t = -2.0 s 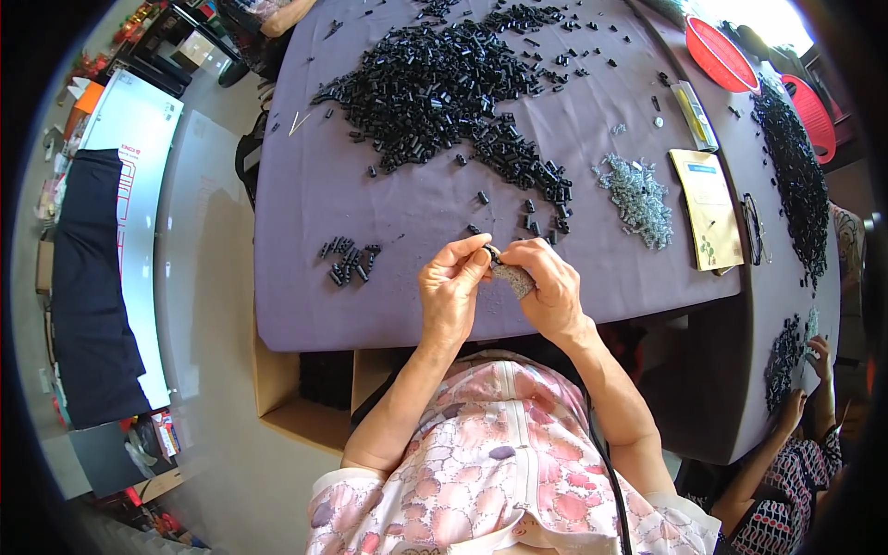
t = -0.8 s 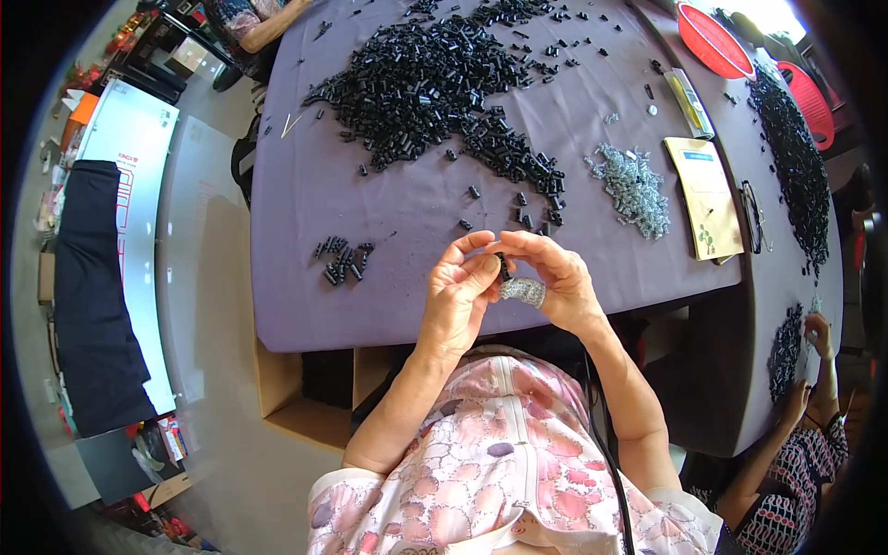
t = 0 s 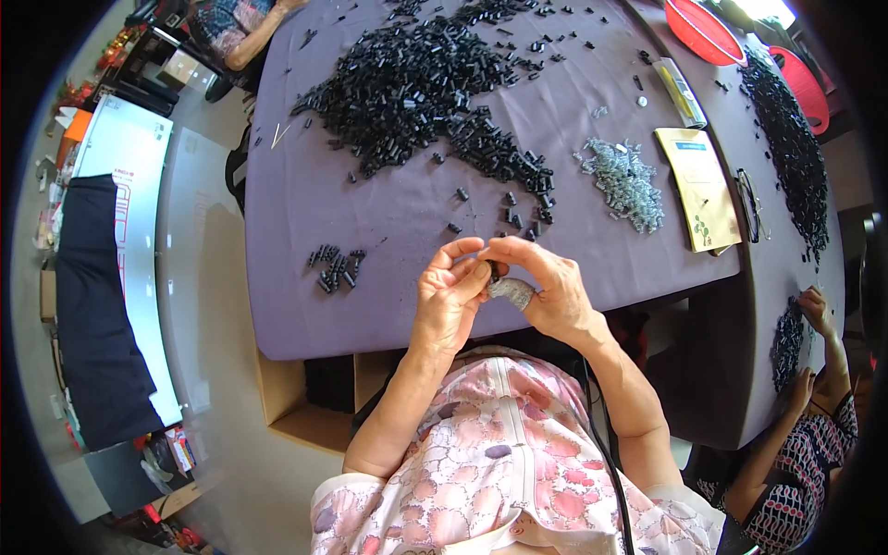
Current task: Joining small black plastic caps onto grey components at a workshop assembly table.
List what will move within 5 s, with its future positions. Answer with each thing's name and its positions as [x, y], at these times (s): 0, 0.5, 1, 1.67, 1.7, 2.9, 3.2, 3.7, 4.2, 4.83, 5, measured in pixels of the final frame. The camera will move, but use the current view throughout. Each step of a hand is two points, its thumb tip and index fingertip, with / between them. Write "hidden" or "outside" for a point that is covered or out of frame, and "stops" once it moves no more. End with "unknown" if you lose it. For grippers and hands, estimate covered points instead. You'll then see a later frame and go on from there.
black plastic capped component: [494, 269] [482, 285] [481, 269] hidden hidden [354, 240] stops
black plastic capped component: hidden hidden hidden hidden hidden [431, 167] [459, 207] [479, 256] [479, 267] [463, 258] [465, 258]
left hand: [481, 264]/[473, 240] [476, 277]/[469, 258] [471, 263]/[465, 243] [383, 271]/[376, 267] [379, 271]/[372, 267] [432, 173]/[429, 164] [459, 215]/[453, 209] [474, 256]/[473, 240] [466, 263]/[471, 257] [449, 253]/[453, 248] [451, 254]/[455, 248]
right hand: [500, 285]/[494, 246] [496, 295]/[487, 265] [485, 285]/[487, 243] [590, 186]/[584, 172] [591, 187]/[584, 173] [574, 206]/[572, 195] [580, 216]/[574, 196] [510, 285]/[497, 260] [494, 275]/[492, 258] [471, 167]/[460, 161] [457, 158]/[456, 158]

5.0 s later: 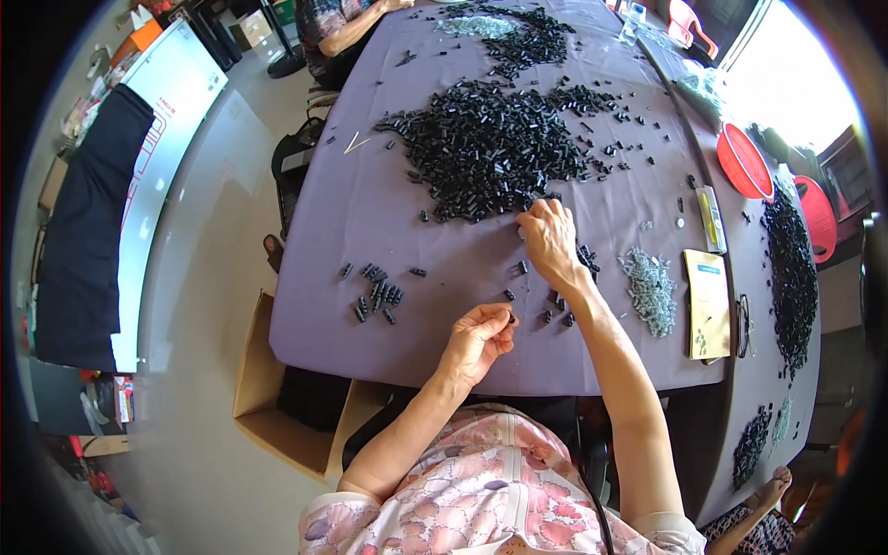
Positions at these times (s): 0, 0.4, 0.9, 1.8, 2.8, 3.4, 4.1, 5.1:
right hand: [525, 227]/[524, 227] [537, 248]/[530, 235] [521, 337]/[526, 322] [518, 333]/[520, 325] [513, 332]/[523, 328] [508, 335]/[524, 319] [502, 345]/[508, 317] [507, 340]/[510, 322]

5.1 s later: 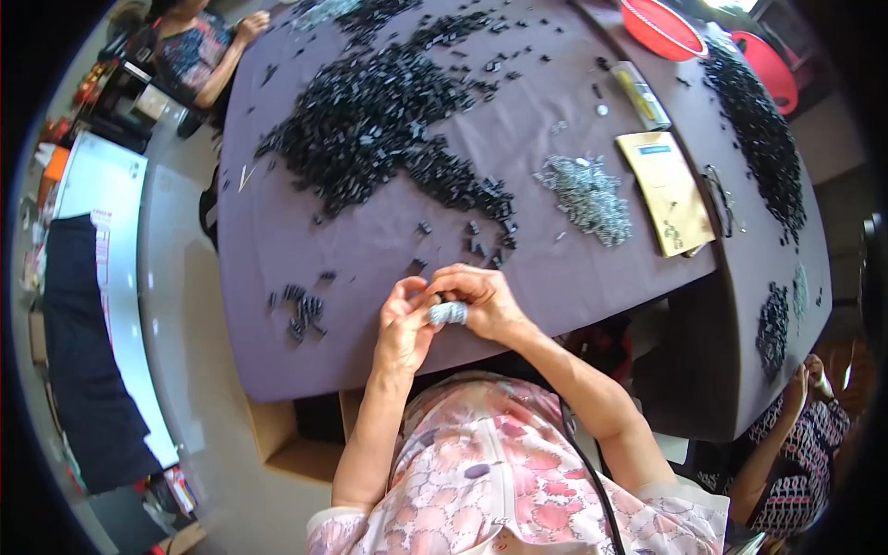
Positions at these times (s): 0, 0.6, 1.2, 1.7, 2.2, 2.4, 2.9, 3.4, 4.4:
black plastic capped component: [441, 297] [410, 308] [376, 305] [350, 303] stops
small black plastic cap: [419, 264] [419, 264] [419, 264] [419, 264] [419, 264] [419, 264] [420, 269] [458, 292] [430, 282]
left hand: [434, 297]/[421, 278] [405, 298]/[398, 291] [369, 292]/[361, 284] [449, 217]/[456, 197] [404, 262]/[401, 246] [409, 270]/[406, 254] [429, 271]/[428, 259] [458, 294]/[456, 284] [427, 282]/[427, 267]
right hand: [440, 308]/[432, 290] [572, 252]/[559, 230] [575, 248]/[570, 233] [576, 256]/[568, 237] [577, 256]/[567, 233] [578, 255]/[567, 234] [574, 257]/[563, 238] [485, 304]/[470, 284] [474, 243]/[469, 227]

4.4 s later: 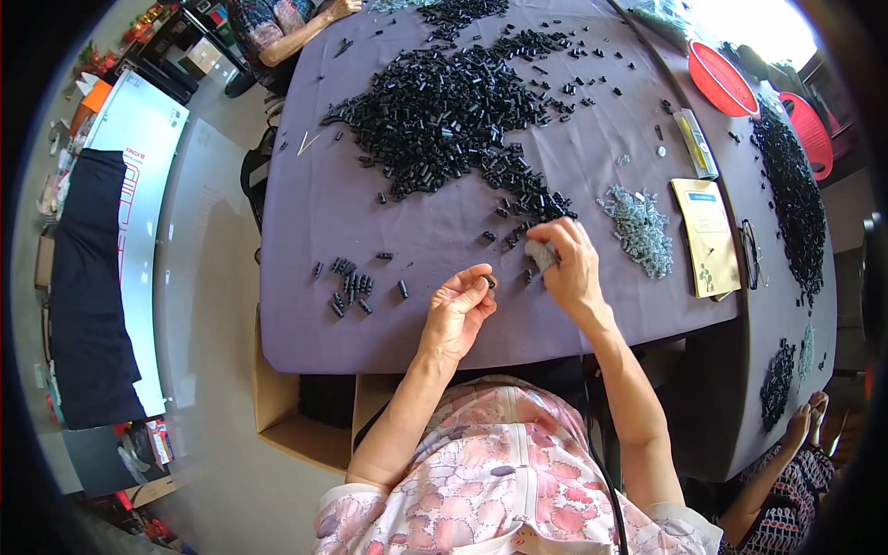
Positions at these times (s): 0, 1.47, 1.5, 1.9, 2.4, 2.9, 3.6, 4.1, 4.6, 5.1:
right hand: [533, 253]/[532, 237] [502, 303]/[508, 291] [502, 302]/[508, 291] [505, 301]/[509, 288] [506, 300]/[508, 290] [511, 302]/[508, 291] [509, 297]/[510, 287] [504, 297]/[512, 287] [498, 303]/[508, 287] [490, 313]/[491, 282]

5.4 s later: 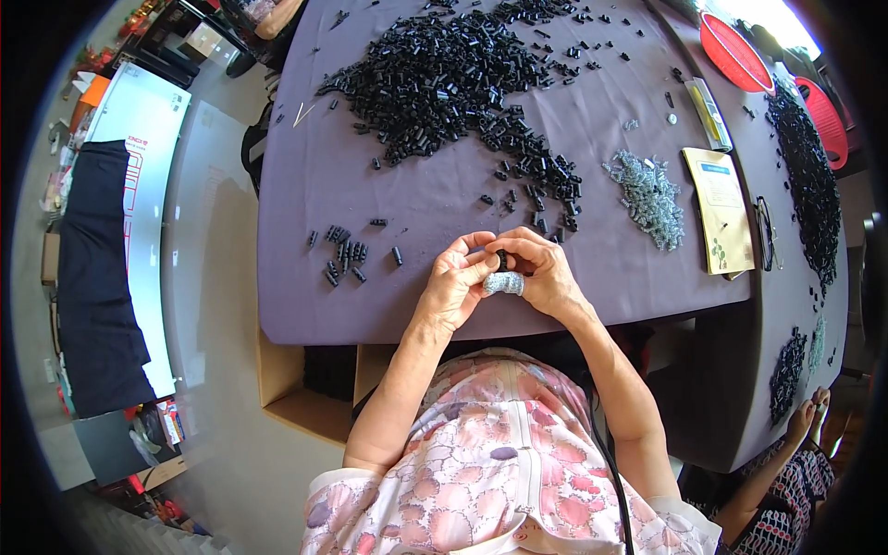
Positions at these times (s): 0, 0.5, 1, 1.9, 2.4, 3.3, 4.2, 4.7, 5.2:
left hand: [491, 257]/[490, 236] [497, 256]/[489, 233] [497, 255]/[492, 233] [394, 255]/[376, 241] [369, 237]/[367, 233] [377, 232]/[369, 230] [591, 242]/[589, 241] [588, 224]/[586, 232] [609, 226]/[607, 210]
right hand: [490, 281]/[491, 249] [492, 279]/[496, 251] [495, 278]/[495, 243] [467, 268]/[444, 247] [544, 253]/[542, 237] [608, 191]/[605, 180] [596, 254]/[595, 246] [598, 250]/[603, 231] [633, 250]/[633, 234]

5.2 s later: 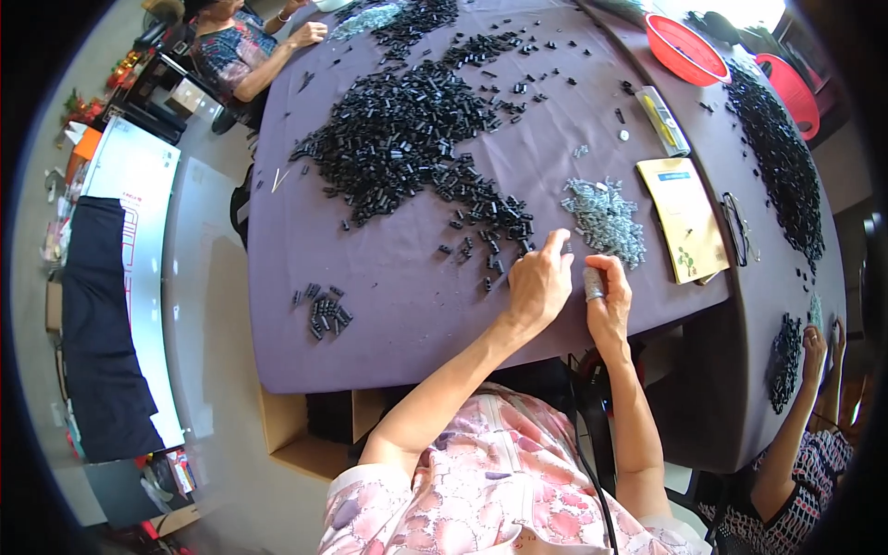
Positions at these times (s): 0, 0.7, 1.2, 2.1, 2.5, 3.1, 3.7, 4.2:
small black plastic cap: hidden hidden [463, 250] [477, 294] [481, 301] [472, 303] [457, 293] [457, 293]
left hand: [566, 255]/[562, 239] [445, 255]/[445, 243] [461, 256]/[453, 246] [470, 294]/[474, 282] [470, 296]/[472, 292] [463, 298]/[461, 297] [445, 284]/[444, 283] [450, 284]/[450, 283]
right hand: [593, 273]/[590, 258] [562, 289]/[558, 273] [563, 287]/[557, 271] [497, 310]/[497, 294] [493, 317]/[491, 301] [488, 308]/[484, 292] [467, 302]/[464, 291] [472, 303]/[465, 287]

